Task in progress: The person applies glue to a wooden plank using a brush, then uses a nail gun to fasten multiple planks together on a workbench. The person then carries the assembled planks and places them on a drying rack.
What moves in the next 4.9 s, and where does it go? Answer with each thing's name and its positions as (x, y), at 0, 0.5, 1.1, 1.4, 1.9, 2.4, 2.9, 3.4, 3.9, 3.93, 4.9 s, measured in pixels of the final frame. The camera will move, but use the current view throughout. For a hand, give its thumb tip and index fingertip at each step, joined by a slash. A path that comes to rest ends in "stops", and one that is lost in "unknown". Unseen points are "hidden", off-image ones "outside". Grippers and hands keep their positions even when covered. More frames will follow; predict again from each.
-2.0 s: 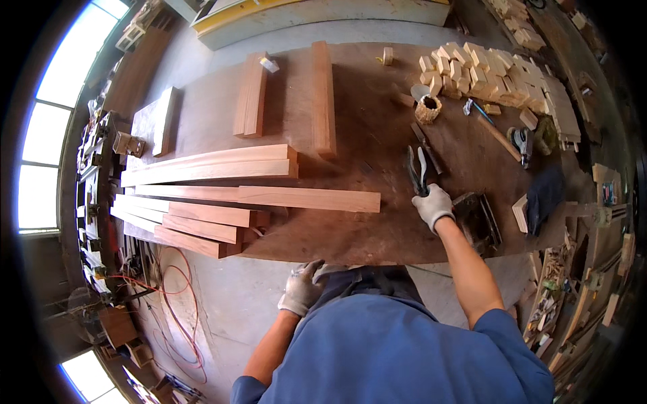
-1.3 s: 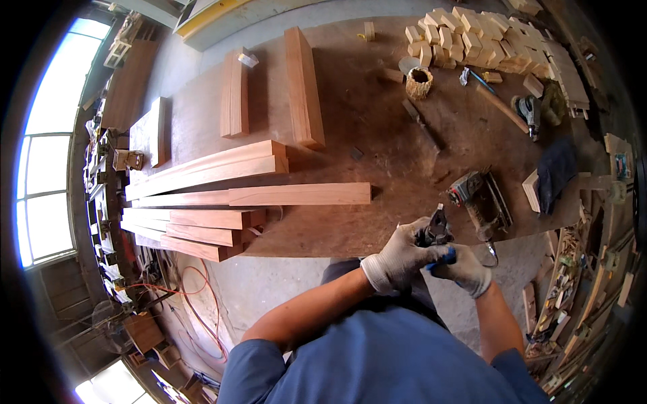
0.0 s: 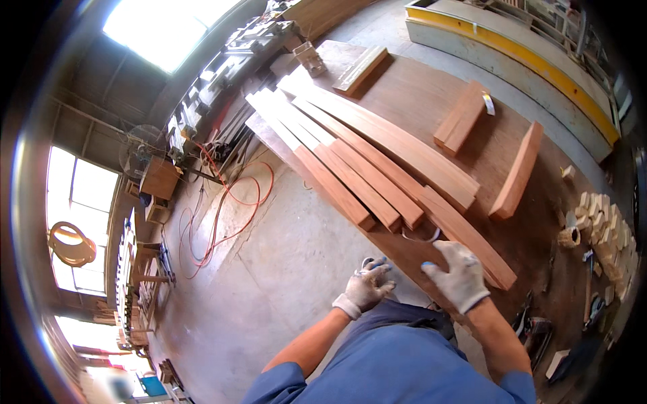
long wooden plank assembly: (308, 167) (308, 167) (303, 166) (307, 170) (305, 162) (304, 172) (260, 232) (230, 309) (220, 344) (220, 345) (178, 350)
long wooden plank assembly: (326, 162) (326, 162) (314, 160) (322, 164) (321, 160) (319, 173) (270, 225) (235, 299) (221, 337) (220, 338) (182, 353)
left hand: (391, 285)/(389, 267) (325, 213)/(315, 193) (310, 177)/(314, 160) (316, 187)/(326, 165) (315, 175)/(331, 157) (312, 183)/(330, 166) (272, 237)/(285, 222) (244, 306)/(242, 288) (228, 343)/(221, 337) (228, 344)/(220, 338) (198, 352)/(200, 363)
right hand: (429, 268)/(439, 245) (368, 228)/(389, 198) (369, 241)/(394, 206) (389, 266)/(419, 231) (386, 263)/(412, 229) (392, 278)/(416, 243) (381, 302)/(393, 261) (291, 261)/(271, 238) (203, 261)/(192, 263) (200, 263)/(190, 266) (157, 323)/(158, 332)

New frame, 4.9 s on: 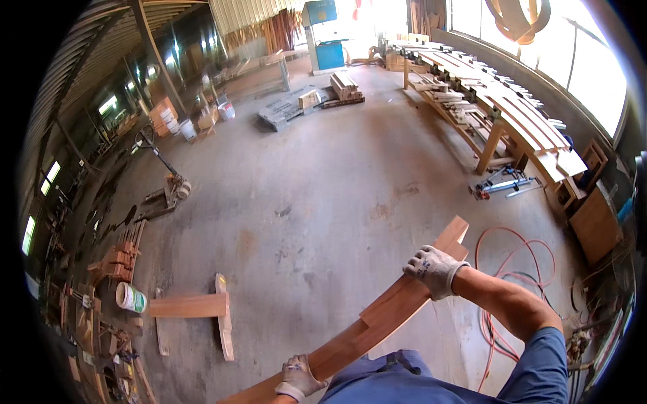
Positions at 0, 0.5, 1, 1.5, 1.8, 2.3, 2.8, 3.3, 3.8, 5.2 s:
long wooden plank assembly: (339, 359) (348, 252) (352, 168) (357, 125) (358, 104) (356, 78) (364, 65) (370, 53) (383, 41) (398, 51)
long wooden plank assembly: (334, 346) (345, 238) (349, 157) (355, 117) (357, 97) (355, 73) (364, 61) (370, 50) (385, 39) (402, 50)
left hand: (327, 380)/(306, 358) (328, 288)/(316, 274) (341, 194)/(330, 188) (345, 148)/(337, 141) (351, 124)/(342, 120) (352, 91)/(347, 87) (358, 77)/(355, 73) (367, 61)/(364, 61) (379, 45)/(383, 42) (394, 50)/(402, 54)
right hand: (432, 292)/(411, 273) (411, 194)/(392, 184) (395, 132)/(382, 128) (401, 103)/(392, 99) (395, 84)/(385, 81) (390, 66)/(383, 63) (395, 57)/(391, 55) (400, 48)/(397, 46) (406, 43)/(408, 39) (407, 53)/(416, 57)

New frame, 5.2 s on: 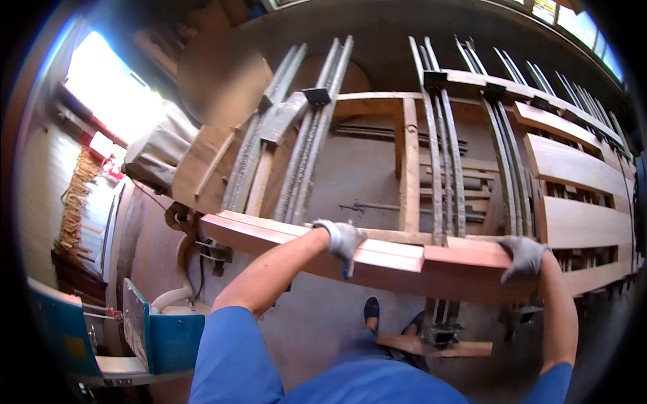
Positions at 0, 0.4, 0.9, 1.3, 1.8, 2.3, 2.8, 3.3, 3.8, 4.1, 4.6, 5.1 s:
long wooden plank assembly: (364, 265) (380, 251) (372, 244) (372, 233) (367, 237) (373, 250) (394, 252) (391, 251) (390, 198) (389, 203) (391, 192) (391, 192)
long wooden plank assembly: (374, 247) (391, 231) hidden hidden hidden (399, 262) (399, 262) (399, 262) (399, 262) (399, 262) (396, 273) (402, 290)
long metal bar clamp: (306, 157) (306, 157) (306, 157) (311, 182) (313, 199) (299, 198) (306, 180) (305, 167) stops
left hand: (345, 275)/(361, 241) (356, 251)/(366, 232) (298, 304)/(278, 294) (302, 289)/(301, 294) (309, 314)/(304, 309) (264, 314)/(257, 302) (251, 301)/(248, 285) (315, 273)/(322, 227) (328, 218)/(333, 174) (343, 223)/(344, 182) (327, 285)/(344, 249) (325, 299)/(343, 267)
right hand: (502, 283)/(500, 243) (493, 260)/(500, 221) (453, 284)/(463, 234) (384, 261)/(384, 217) (389, 271)/(386, 229) (377, 264)/(377, 242) (370, 269)/(368, 237) (407, 258)/(403, 231) (413, 209)/(408, 185) (398, 219)/(410, 192) (401, 285)/(403, 259) (399, 298)/(400, 279)

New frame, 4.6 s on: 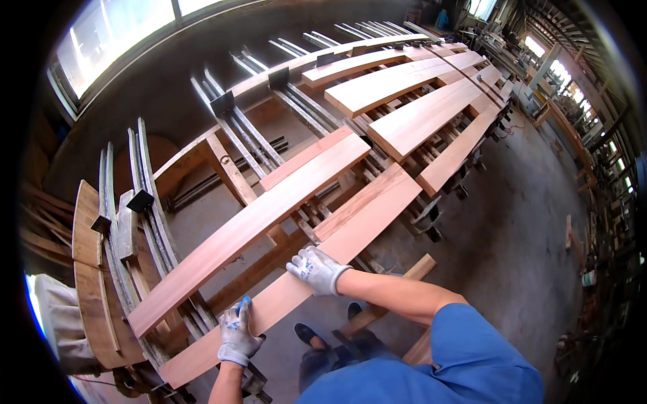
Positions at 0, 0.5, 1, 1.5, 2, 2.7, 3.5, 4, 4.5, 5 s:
long wooden plank assembly: (301, 283) (318, 290) (334, 274) (318, 290) (326, 295) (328, 296) (305, 316) (308, 309) (325, 300) (325, 300)
left hand: (263, 338)/(246, 300) (274, 349)/(259, 314) (271, 348)/(255, 312) (283, 349)/(258, 309) (291, 344)/(273, 305) (291, 346)/(276, 309) (293, 332)/(283, 301) (313, 332)/(290, 290) (265, 250)/(248, 214) (253, 239)/(249, 205)
right hand: (314, 288)/(296, 268) (322, 298)/(308, 284) (338, 308)/(335, 277) (407, 299)/(411, 299) (398, 299)/(400, 304) (397, 299)/(398, 303) (412, 287)/(406, 295) (422, 272)/(420, 283) (401, 307)/(410, 308) (400, 324)/(407, 321)

